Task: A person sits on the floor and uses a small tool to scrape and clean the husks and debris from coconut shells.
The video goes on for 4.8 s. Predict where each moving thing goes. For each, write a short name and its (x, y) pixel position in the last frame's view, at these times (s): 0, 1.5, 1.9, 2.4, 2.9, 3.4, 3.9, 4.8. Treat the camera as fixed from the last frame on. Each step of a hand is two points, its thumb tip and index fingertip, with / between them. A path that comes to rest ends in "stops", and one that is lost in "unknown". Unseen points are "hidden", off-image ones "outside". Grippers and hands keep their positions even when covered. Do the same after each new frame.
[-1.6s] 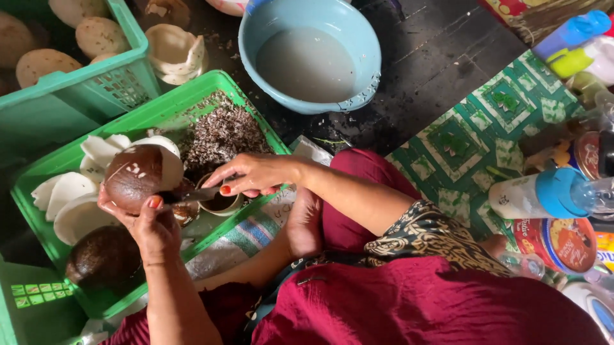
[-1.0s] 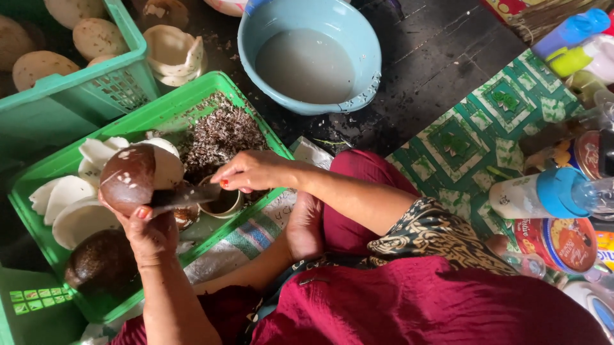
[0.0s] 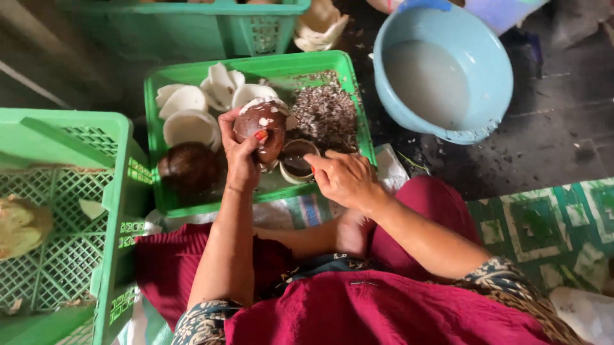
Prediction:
kitchen knife: (303, 164) (328, 139) (320, 144) (298, 160) (351, 147) hidden hidden (396, 149)
dark metal peeler: hidden (395, 164) (395, 164) hidden hidden hidden (340, 146) (334, 129)
large hollow brown-skinned coconut piece: (261, 125) (280, 120) (280, 110) (265, 122) (245, 119) (301, 147) stops
left hand: (264, 130)/(239, 111) (269, 137)/(258, 106) (261, 132)/(262, 94) (266, 133)/(243, 101) (208, 122)/(223, 112) (321, 175)/(291, 120) (311, 173)/(294, 118) (300, 156)/(296, 121)
right hand: (321, 170)/(304, 160) (340, 150)/(333, 142) (330, 160)/(320, 149) (317, 172)/(307, 162) (353, 148)/(346, 140) (370, 140)/(366, 124) (339, 158)/(337, 147) (302, 138)/(303, 143)

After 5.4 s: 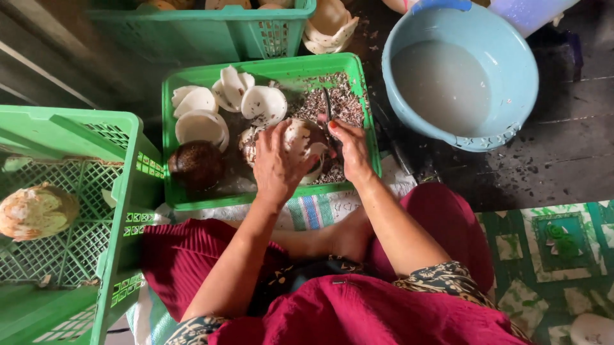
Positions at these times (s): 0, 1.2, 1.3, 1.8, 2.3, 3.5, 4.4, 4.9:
dark metal peeler: (329, 117) (308, 111) (312, 105) (309, 102) (323, 106) (292, 119) (329, 111) (340, 133)
large hollow brown-skinned coconut piece: (301, 142) (306, 144) (307, 139) (308, 141) (314, 135) (302, 144) (317, 141) (320, 151)
left hand: (318, 159)/(288, 119) (313, 163)/(296, 124) (311, 164)/(298, 121) (316, 150)/(303, 116) (324, 161)/(307, 116) (319, 161)/(300, 118) (327, 167)/(309, 123) (325, 178)/(321, 131)
right hand: (327, 120)/(320, 122) (311, 123)/(328, 98) (308, 122)/(329, 96) (307, 113)/(316, 104) (322, 111)/(323, 117) (294, 131)/(296, 120) (323, 119)/(324, 116) (337, 118)/(331, 116)

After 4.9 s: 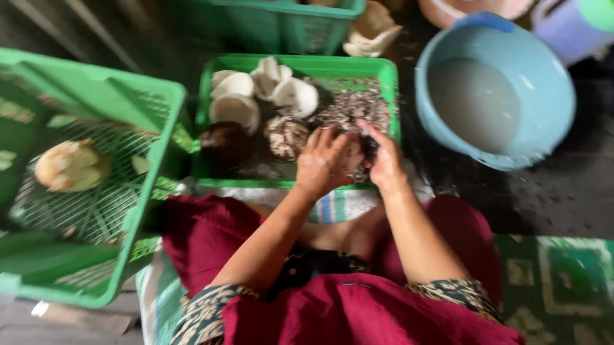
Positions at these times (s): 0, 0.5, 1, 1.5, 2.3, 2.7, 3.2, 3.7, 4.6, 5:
dark metal peeler: (368, 139) (373, 128) (367, 129) (312, 143) (340, 113) (354, 121) (348, 122) (331, 138) (397, 120) (320, 124)
large hollow brown-skinned coconut piece: (347, 153) (315, 131) (333, 143) (321, 139) (339, 150) (342, 156) (337, 142) (328, 139) (365, 113) (363, 106)
small broken coconut flesh piece: hidden hidden hidden hidden hidden hidden hidden hidden (296, 138) (322, 155)
left hand: (348, 180)/(351, 134) (316, 127)/(303, 112) (345, 161)/(326, 124) (335, 160)/(325, 132) (346, 174)/(336, 132) (342, 187)/(341, 140) (353, 172)/(329, 125) (339, 158)/(319, 122) (296, 140)/(290, 137) (346, 165)/(334, 158)
right hand: (367, 124)/(361, 122) (368, 133)/(363, 130) (365, 134)/(361, 133) (325, 149)/(320, 143) (344, 123)/(358, 109) (353, 129)/(347, 126) (346, 135)/(342, 131) (338, 139)/(332, 128) (386, 125)/(398, 116) (323, 144)/(323, 138)

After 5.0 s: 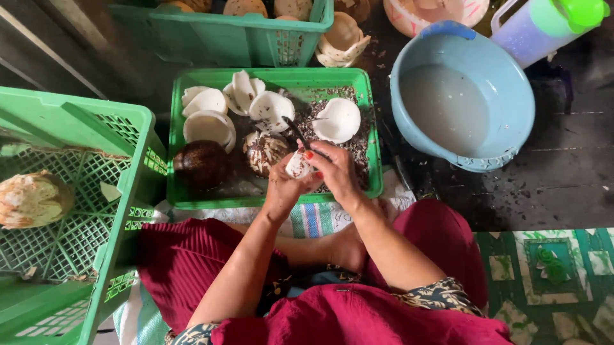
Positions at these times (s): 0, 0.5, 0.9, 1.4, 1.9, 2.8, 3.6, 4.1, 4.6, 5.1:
dark metal peeler: (296, 134) (300, 153) (303, 130) (314, 125) (310, 126) (319, 133) (466, 97) (399, 116) (378, 101) (352, 116)
large hollow brown-skinned coconut piece: (337, 120) (337, 120) (337, 120) (337, 120) (337, 120) (337, 120) (337, 120) (337, 120) (343, 117) (302, 148)
small broken coconut flesh piece: (300, 166) (298, 168) (301, 163) (305, 161) (310, 162) (308, 158) (426, 99) (427, 107) (427, 115) (427, 115)
left hand: (326, 175)/(313, 168) (309, 174)/(306, 180) (323, 176)/(314, 171) (321, 172)/(312, 165) (321, 178)/(311, 174) (327, 172)/(316, 169) (253, 135)/(259, 124) (254, 136)/(253, 127) (297, 151)/(282, 125) (321, 176)/(291, 148)
right hand: (301, 155)/(300, 148) (292, 164)/(286, 150) (308, 146)/(305, 145) (312, 136)/(315, 128) (313, 137)/(312, 135) (313, 145)/(307, 143) (426, 110)/(443, 97) (390, 124)/(392, 111) (369, 125)/(376, 110) (342, 130)/(345, 125)

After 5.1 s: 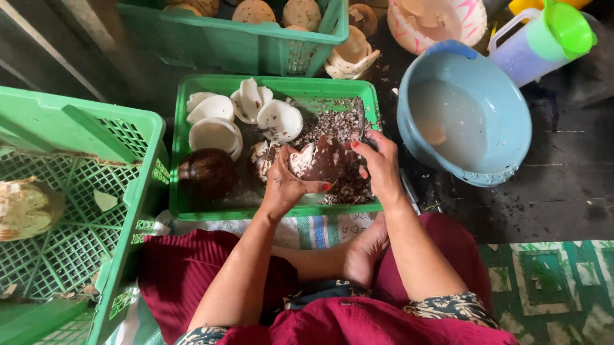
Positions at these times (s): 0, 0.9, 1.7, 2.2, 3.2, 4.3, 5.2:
dark metal peeler: (363, 129) (335, 160) (393, 144) (382, 144) (330, 136) (311, 133) (336, 143)
large hollow brown-skinned coconut piece: (318, 160) (316, 177) (363, 145) (336, 148) stops
partly peeled round coconut: (264, 160) (264, 160) (273, 159) (278, 155) (318, 169) (322, 171) (322, 172)
left hand: (331, 188)/(300, 158) (338, 191)/(325, 179) (292, 173)/(255, 139) (305, 170)/(244, 141) (336, 191)/(304, 154) (337, 197)/(304, 153) (340, 197)/(297, 141)
right hand: (352, 143)/(355, 138) (338, 188)/(340, 163) (380, 154)/(378, 151) (372, 154)/(371, 152) (320, 143)/(322, 151) (310, 140)/(320, 137) (334, 151)/(329, 150)

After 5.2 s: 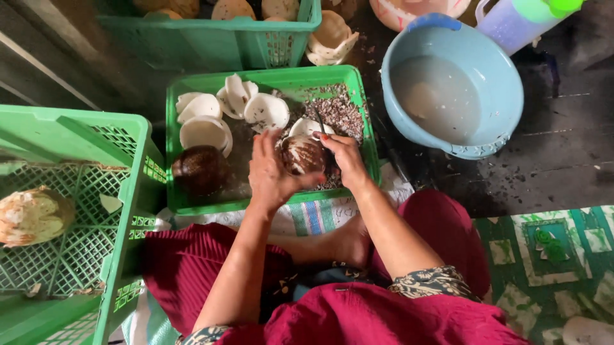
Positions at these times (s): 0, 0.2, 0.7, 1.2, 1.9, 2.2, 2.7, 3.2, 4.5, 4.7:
dark metal peeler: (321, 127) (279, 165) (310, 113) (291, 134) (315, 134) (340, 96) (334, 141) (354, 139) (352, 137) (357, 143)
large hollow brown-skinned coconut piece: (309, 128) (309, 128) (309, 128) (309, 128) (309, 128) (324, 96) (327, 90) stops
partly peeled round coconut: (302, 154) (300, 154) (305, 155) (297, 161) (297, 154) (296, 155) (303, 152) (312, 147) (320, 137) (320, 137)
white peeled coconut piece: (201, 106) (201, 106) (201, 106) (201, 106) (201, 106) (201, 106) (201, 106) (201, 106) (288, 78) (383, 96)
left hand: (325, 178)/(280, 128) (316, 175)/(297, 136) (322, 182)/(294, 135) (306, 169)/(288, 139) (319, 170)/(282, 138) (321, 170)/(283, 139) (330, 169)/(288, 136) (336, 166)/(296, 132) (265, 90)/(262, 92) (375, 91)/(360, 87)
right hand: (320, 134)/(315, 134) (287, 171)/(285, 157) (312, 126)/(305, 124) (288, 146)/(293, 145) (313, 152)/(312, 137) (333, 114)/(337, 102) (339, 151)/(338, 146) (361, 139)/(360, 143) (358, 136)/(359, 142) (351, 135)/(350, 141)

